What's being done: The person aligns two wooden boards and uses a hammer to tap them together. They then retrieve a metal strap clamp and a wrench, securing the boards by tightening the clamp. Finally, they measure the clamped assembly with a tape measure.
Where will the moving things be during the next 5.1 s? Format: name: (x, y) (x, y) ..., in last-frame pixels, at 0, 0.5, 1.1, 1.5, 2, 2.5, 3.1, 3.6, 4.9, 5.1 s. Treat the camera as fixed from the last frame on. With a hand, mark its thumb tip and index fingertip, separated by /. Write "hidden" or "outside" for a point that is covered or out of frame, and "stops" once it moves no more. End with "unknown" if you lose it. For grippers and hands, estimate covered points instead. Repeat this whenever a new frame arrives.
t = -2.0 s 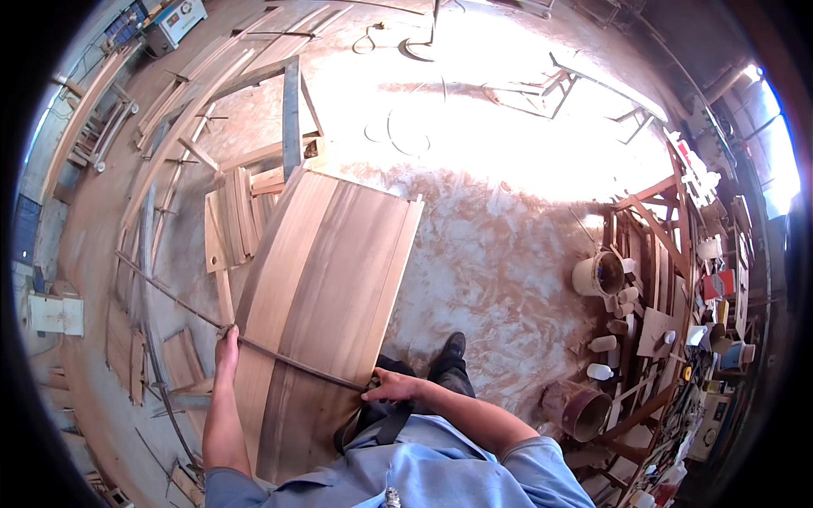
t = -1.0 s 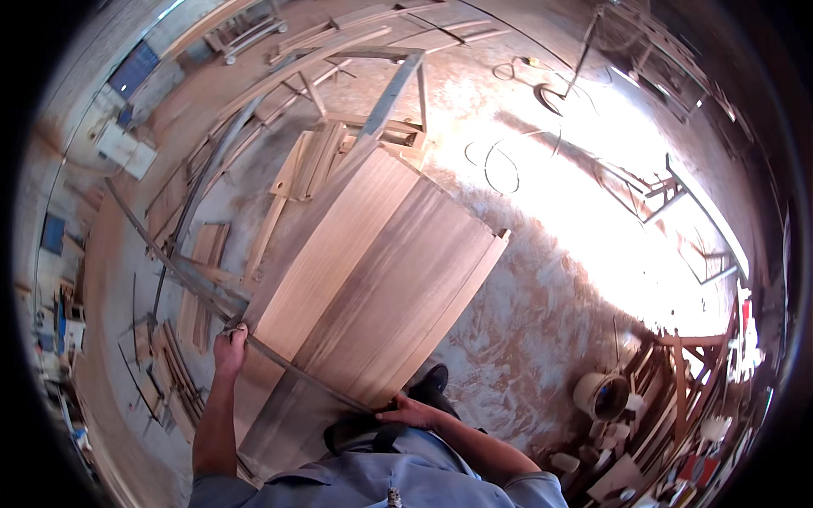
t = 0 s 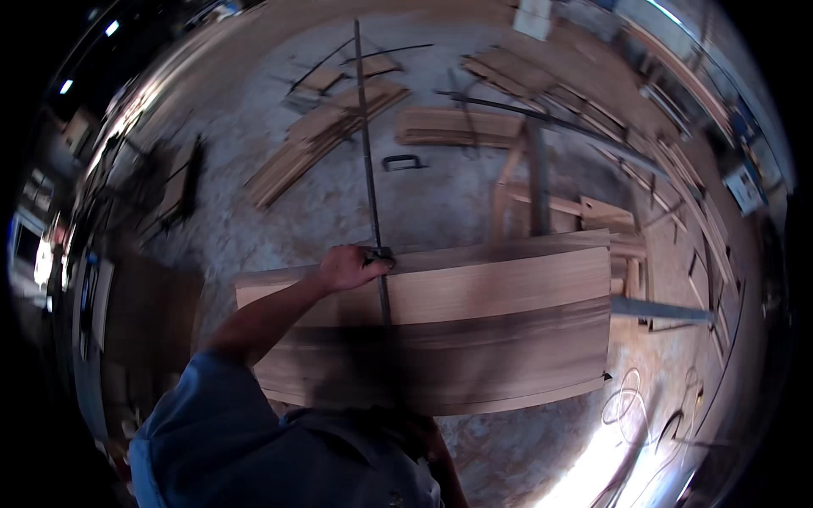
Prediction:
wooden panel with bar clamp: (413, 333) (339, 343) (307, 362) (303, 328) (319, 272) (547, 264) (662, 348) (708, 316) (756, 285) (750, 285)
left hand: (384, 267)/(371, 262) (305, 295)/(297, 300) (274, 319)/(274, 337) (245, 311)/(242, 327) (205, 288)/(214, 298) (380, 230)/(371, 226) (647, 280)/(633, 249) (695, 244)/(681, 224) (762, 264)/(758, 258) (758, 261)/(754, 256)
right hand: (404, 422)/(404, 407) (388, 417)/(388, 404) (378, 414)/(380, 411) (344, 402)/(349, 391) (338, 397)/(343, 359) (462, 398)/(477, 368) (592, 418)/(599, 398) (684, 377)/(680, 364) (739, 317)/(734, 311) (732, 313)/(728, 307)

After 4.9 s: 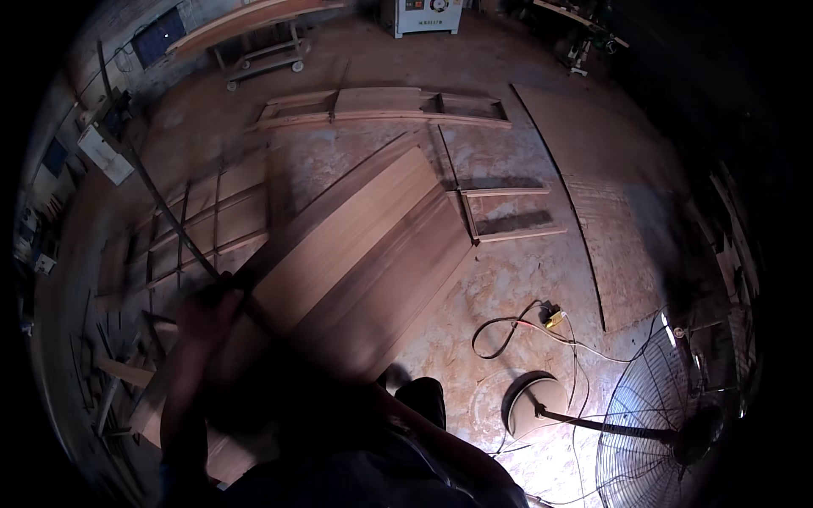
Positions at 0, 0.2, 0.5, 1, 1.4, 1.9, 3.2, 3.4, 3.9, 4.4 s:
wooden panel with bar clamp: (318, 305) (357, 262) (406, 208) (427, 210) (426, 219) stops
left hand: (240, 290)/(228, 286) (297, 219)/(275, 231) (377, 160)/(359, 163) (421, 180)/(406, 185) (418, 193)/(407, 197) (416, 194)/(408, 198) (397, 292)/(389, 301) (404, 279)/(396, 287) (356, 78)/(353, 81) (396, 216)/(385, 215)
right hand: (344, 404)/(342, 380) (368, 356)/(365, 334) (405, 276)/(403, 265) (428, 259)/(427, 258) (427, 254)/(429, 256) (425, 252)/(432, 261) (461, 275)/(466, 277) (478, 278)/(480, 277) (521, 268)/(519, 266) (449, 221)/(450, 224)

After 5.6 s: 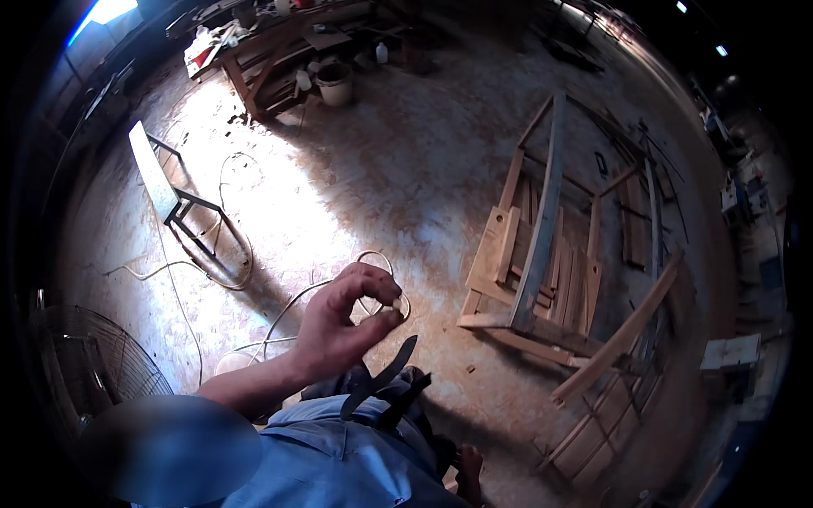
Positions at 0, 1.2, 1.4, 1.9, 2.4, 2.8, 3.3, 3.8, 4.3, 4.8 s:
cigarette butt: (396, 309) (258, 8) (258, 8) outside hidden hidden hidden hidden hidden hidden
left hand: (397, 318)/(393, 304) (260, 11)/(256, 5) (262, 13)/(260, 6) (315, 2)/outside (337, 36)/(334, 36) (332, 70)/(330, 74) (352, 79)/(351, 78) (444, 79)/(444, 79) (453, 96)/(453, 94) (470, 95)/(470, 99)
right hand: (463, 445)/(461, 445) (409, 150)/(410, 156) (409, 124)/(409, 129) (431, 99)/(429, 107) (421, 69)/(423, 80) (421, 81)/(421, 90) (426, 120)/(425, 127) (369, 144)/(365, 149) (428, 205)/(425, 221) (577, 329)/(592, 350)

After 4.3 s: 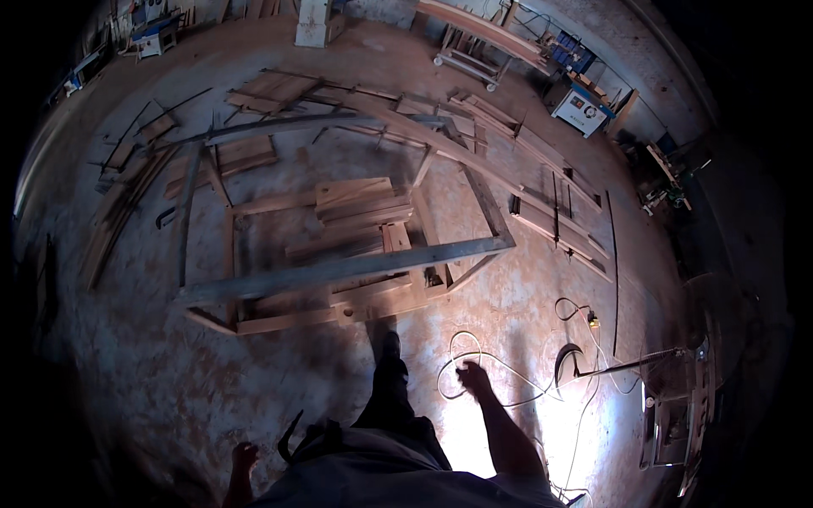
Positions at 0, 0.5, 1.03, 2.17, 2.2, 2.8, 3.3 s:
long grooved wooden rail: (455, 156) (455, 156) (408, 134) (209, 246) (205, 250) (185, 265) (185, 268)
long grooved wooden rail: (460, 149) (460, 149) (412, 127) (209, 229) (206, 232) (191, 241) (199, 243)
left hand: (249, 452)/(248, 454) (275, 433)/(273, 430) (312, 458)/(310, 457) (257, 256)/(259, 258) (252, 260)/(254, 262) (219, 282)/(225, 281) (215, 295)/(215, 291)
right hand: (447, 365)/(453, 358) (445, 191)/(455, 173) (432, 168)/(440, 147) (305, 286)/(306, 251) (299, 290)/(300, 254) (260, 279)/(265, 263) (266, 278)/(266, 267)

